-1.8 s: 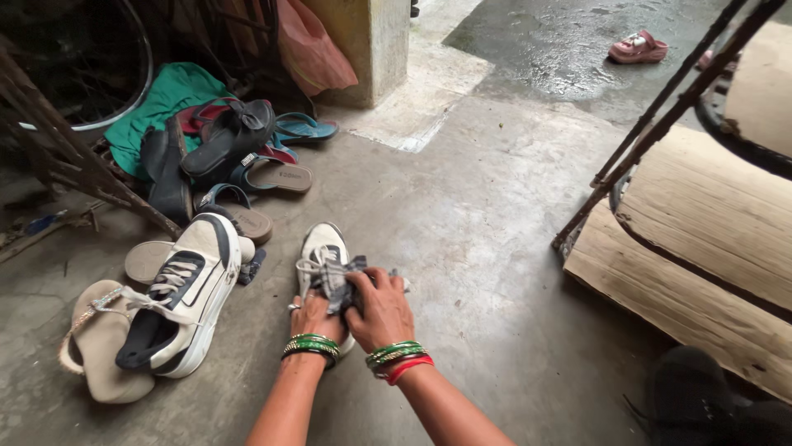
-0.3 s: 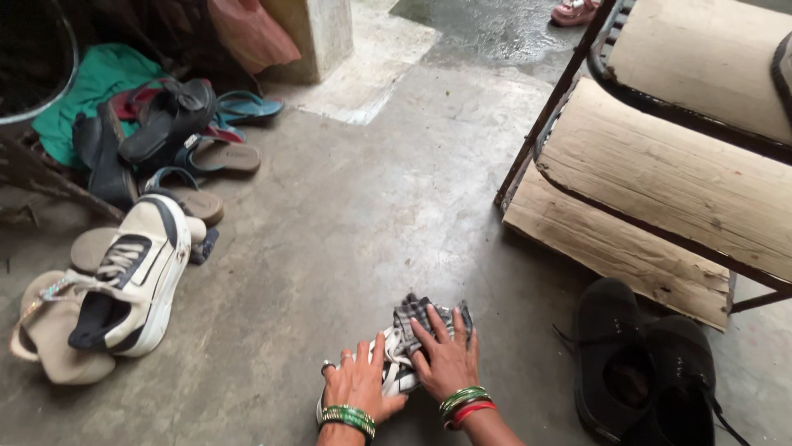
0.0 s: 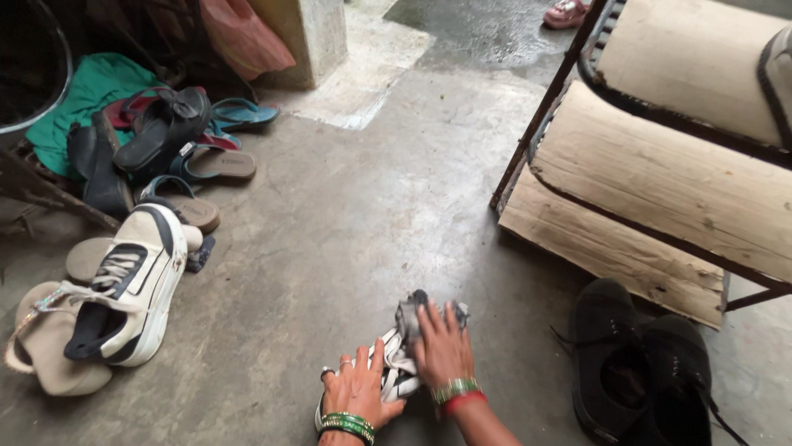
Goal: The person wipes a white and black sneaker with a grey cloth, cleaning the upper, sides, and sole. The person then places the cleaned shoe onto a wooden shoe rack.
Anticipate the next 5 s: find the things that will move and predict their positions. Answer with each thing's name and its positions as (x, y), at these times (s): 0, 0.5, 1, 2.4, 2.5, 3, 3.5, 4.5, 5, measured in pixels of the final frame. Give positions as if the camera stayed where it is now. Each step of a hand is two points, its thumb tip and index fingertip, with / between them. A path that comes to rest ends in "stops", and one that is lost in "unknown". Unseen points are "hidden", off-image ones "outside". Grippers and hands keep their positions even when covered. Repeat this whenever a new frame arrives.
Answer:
white and black sneaker: (389, 362) (393, 361) (397, 365) (391, 370) (385, 369) (392, 367) (365, 344) (364, 355) (372, 370)
grey checked cloth: (423, 317) (442, 315) (453, 323) (415, 330) (417, 332) (450, 313) (415, 300) (386, 306) (419, 304)
left hand: (399, 406)/(375, 339) (398, 407)/(375, 340) (398, 409)/(375, 343) (375, 379)/(358, 374) (385, 373)/(357, 374) (362, 364)/(369, 369) (367, 348)/(372, 352) (340, 392)/(328, 329) (372, 415)/(320, 357)
right hand: (418, 343)/(423, 307) (420, 349)/(424, 305) (462, 346)/(448, 318) (425, 367)/(408, 324) (420, 383)/(400, 336) (459, 351)/(448, 316) (427, 336)/(409, 293) (393, 348)/(366, 315) (429, 331)/(420, 298)

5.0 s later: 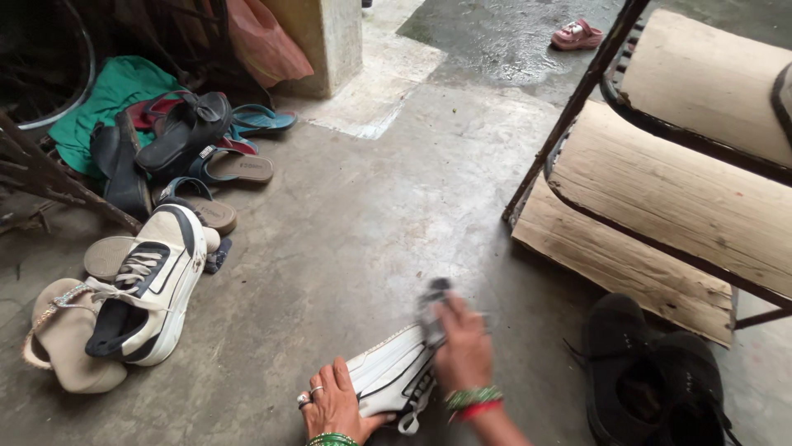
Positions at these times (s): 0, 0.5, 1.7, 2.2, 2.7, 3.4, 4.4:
white and black sneaker: (389, 374) (389, 374) (376, 369) (381, 366) (375, 361) (378, 350) (377, 352)
grey checked cloth: (438, 310) (450, 310) (436, 311) (439, 304) (409, 307) (433, 297) (388, 319)
left hand: (388, 419)/(337, 360) (385, 431)/(332, 352) (369, 415)/(325, 349) (370, 411)/(327, 346) (366, 402)/(324, 343) (364, 387)/(324, 335) (360, 394)/(323, 337)
right hand: (448, 337)/(439, 304) (448, 335)/(443, 292) (431, 331)/(421, 294) (447, 337)/(431, 295) (420, 351)/(388, 317) (432, 321)/(413, 291) (393, 356)/(370, 330)

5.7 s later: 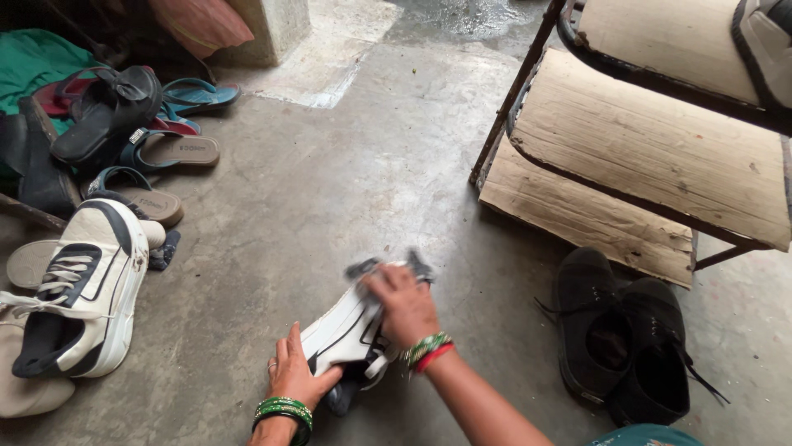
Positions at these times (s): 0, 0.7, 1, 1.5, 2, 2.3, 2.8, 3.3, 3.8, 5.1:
white and black sneaker: (346, 334) (354, 328) (368, 315) (347, 330) (354, 328) (363, 327) (354, 324) (357, 317) (345, 317) (325, 307)
grey checked cloth: (386, 276) (407, 261) (349, 318) (388, 265) (397, 267) (354, 307) (407, 256) (414, 258) (389, 262) (373, 254)
left hand: (338, 373)/(290, 323) (337, 372)/(290, 323) (327, 381)/(291, 318) (333, 369)/(290, 323) (336, 370)/(288, 322) (341, 381)/(297, 323) (333, 367)/(293, 319) (327, 358)/(300, 313) (312, 335)/(302, 306) (300, 327)/(290, 321)
right hand: (391, 308)/(366, 283) (414, 284)/(396, 256) (322, 360)/(302, 338) (389, 303)/(369, 276) (417, 283)/(403, 254) (349, 340)/(322, 322) (406, 279)/(398, 252) (422, 273)/(402, 248) (407, 289)/(377, 261) (392, 276)/(374, 239)

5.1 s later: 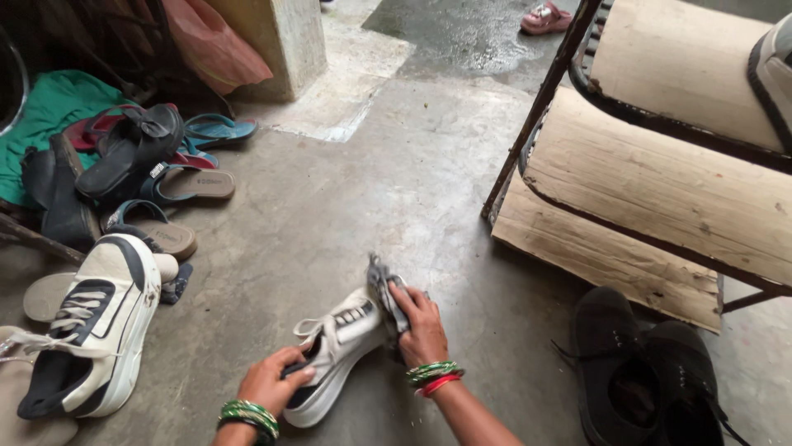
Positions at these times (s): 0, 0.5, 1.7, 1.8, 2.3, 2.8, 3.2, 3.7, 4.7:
white and black sneaker: (337, 351) (334, 353) (343, 346) (341, 344) (352, 344) (355, 343) (350, 343) (363, 340) (387, 385)
grey checked cloth: (387, 297) (374, 286) (370, 290) (381, 277) (396, 275) (371, 312) (388, 282) (418, 261) (440, 322)
left hand: (310, 373)/(300, 365) (305, 370)/(296, 355) (338, 412)/(322, 337) (340, 410)/(321, 335) (350, 410)/(327, 332) (347, 411)/(325, 338) (347, 412)/(325, 341) (353, 422)/(337, 340) (374, 443)/(361, 369)
right hand: (406, 321)/(389, 282) (393, 319)/(375, 289) (375, 335)/(362, 306) (370, 307)/(364, 277) (397, 317)/(381, 293) (368, 355)/(353, 339) (380, 316)/(363, 293) (421, 280)/(415, 257) (457, 360)/(436, 332)

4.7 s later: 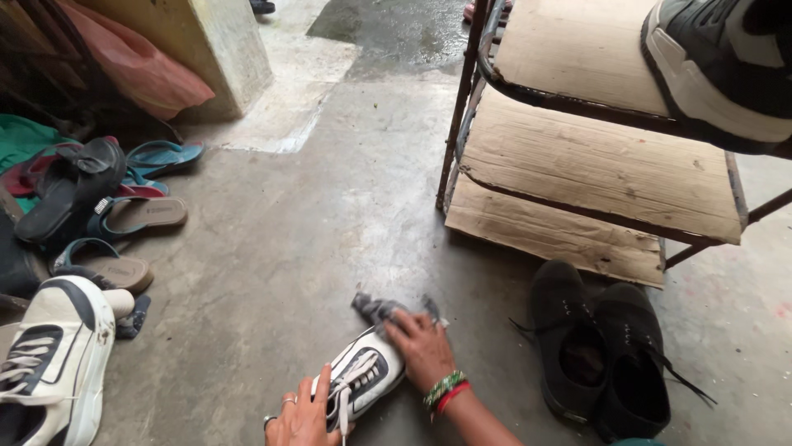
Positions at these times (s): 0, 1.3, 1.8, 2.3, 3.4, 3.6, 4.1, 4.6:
white and black sneaker: (351, 382) (318, 388) (316, 387) (312, 393) (310, 389) stops
grey checked cloth: (391, 313) (380, 298) (358, 310) (331, 326) (318, 355) (347, 325) (355, 335) (337, 311)
left hand: (344, 439)/(324, 370) (310, 444)/(285, 379) (312, 442)/(286, 377) (312, 438)/(289, 370) stops
right hand: (411, 346)/(388, 323) (385, 330)/(369, 301) (374, 331)/(361, 312) (354, 355)/(336, 332) (339, 405)/(308, 366) (366, 357)/(340, 336) (317, 380)/(329, 363) (336, 329)/(338, 311)

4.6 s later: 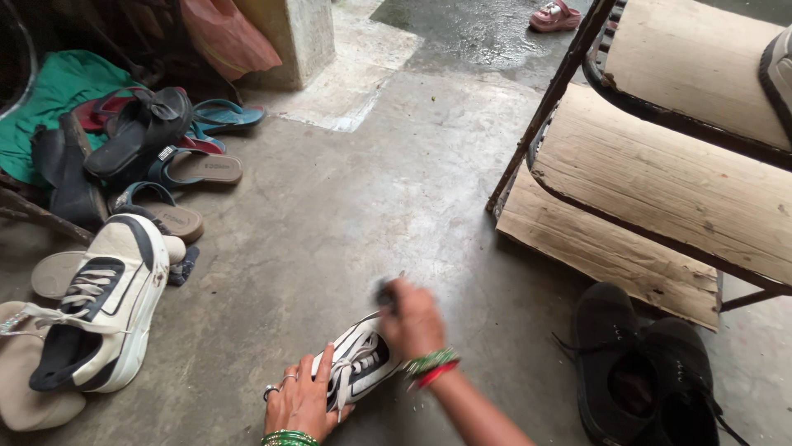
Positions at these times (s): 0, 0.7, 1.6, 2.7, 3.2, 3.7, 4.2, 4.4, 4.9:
white and black sneaker: (349, 365) (354, 360) (349, 372) (351, 342) (349, 343) (353, 341) (357, 341) (347, 353) (355, 355)
grey checked cloth: (390, 296) (358, 331) (388, 318) (354, 331) (384, 294) (425, 280) (428, 291) (367, 295) (437, 285)
left hand: (346, 412)/(329, 341) (352, 409)/(330, 346) (348, 409)/(330, 340) (340, 392)/(322, 342) (346, 389)/(325, 334) (346, 389)/(324, 333) (348, 391)/(325, 329) (348, 399)/(332, 343) (352, 404)/(339, 342)
right hand: (386, 314)/(390, 296) (343, 358)/(343, 339) (376, 333)/(357, 321) (365, 357)/(335, 327) (383, 324)/(359, 294) (423, 298)/(410, 269) (426, 304)/(412, 283) (368, 332)/(345, 310) (430, 306)/(417, 279)

